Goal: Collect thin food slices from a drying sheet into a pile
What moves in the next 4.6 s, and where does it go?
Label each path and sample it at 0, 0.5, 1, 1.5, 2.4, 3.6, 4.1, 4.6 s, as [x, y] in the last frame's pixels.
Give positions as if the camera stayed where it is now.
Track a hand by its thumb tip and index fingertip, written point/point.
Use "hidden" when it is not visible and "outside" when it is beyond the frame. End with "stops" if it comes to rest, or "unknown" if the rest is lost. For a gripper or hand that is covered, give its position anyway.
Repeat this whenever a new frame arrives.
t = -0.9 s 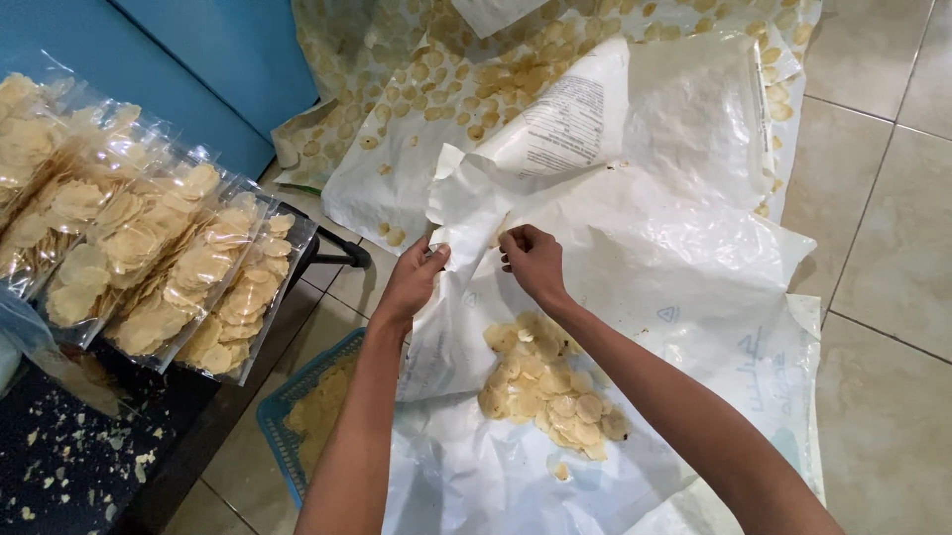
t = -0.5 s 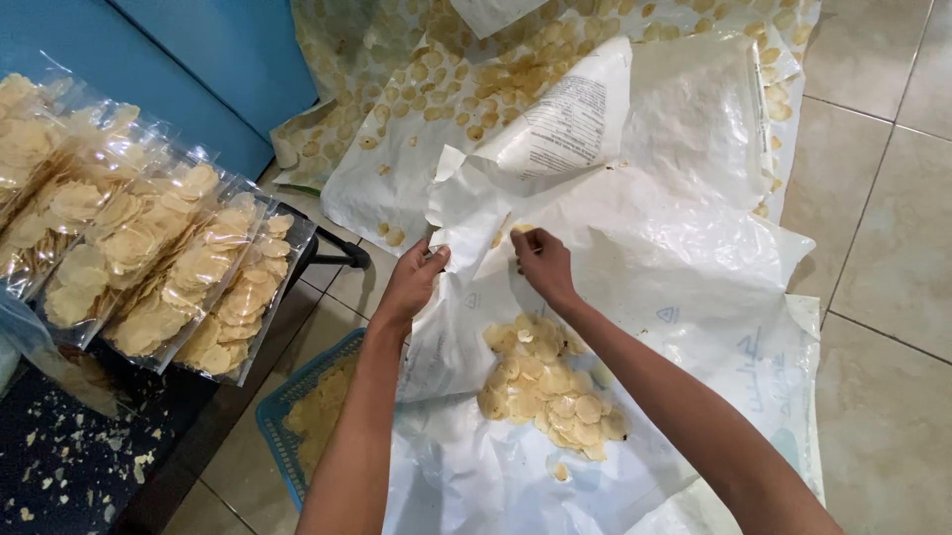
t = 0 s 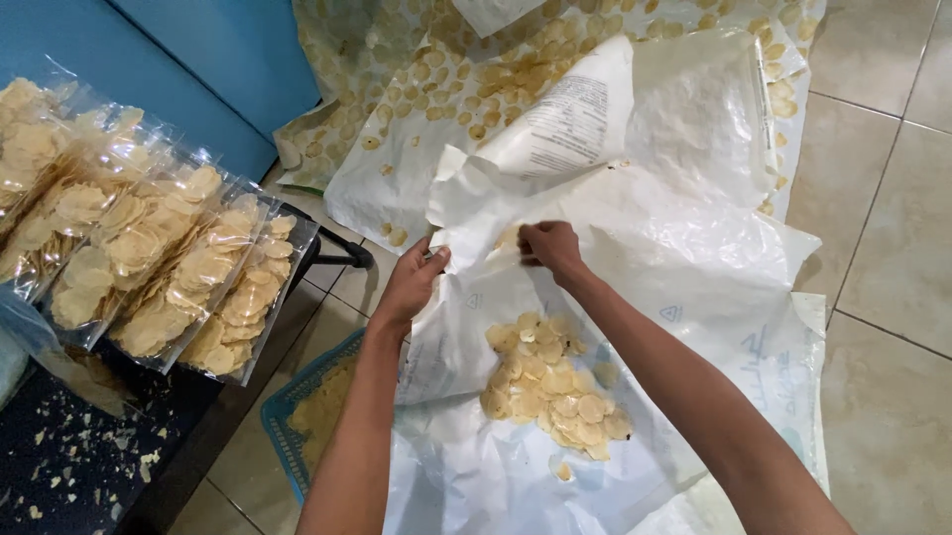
white plastic drying sheet: [605, 357] [606, 355] [603, 352] [599, 351] [574, 324] [561, 340] [531, 369] [515, 372]
pile of thin yellow slices: [550, 386] [550, 386] [550, 386] [550, 386] [550, 386] [550, 386] [542, 404] [547, 397]
thin yellow food slice: [513, 235] [524, 226] [507, 243] [493, 244] [466, 249] [516, 314] hidden hidden
left hand: [431, 253]/[436, 247] [439, 247]/[442, 245] [433, 247]/[436, 239] [419, 253]/[418, 255] [386, 437]/[339, 435] [382, 440]/[343, 437] [318, 509]/[299, 503] outside
right hand: [518, 234]/[519, 241] [531, 232]/[534, 217] [502, 254]/[504, 231] [495, 256]/[488, 236] [463, 260]/[475, 240] [503, 319]/[500, 294] [547, 403]/[536, 374] [573, 373]/[561, 370]

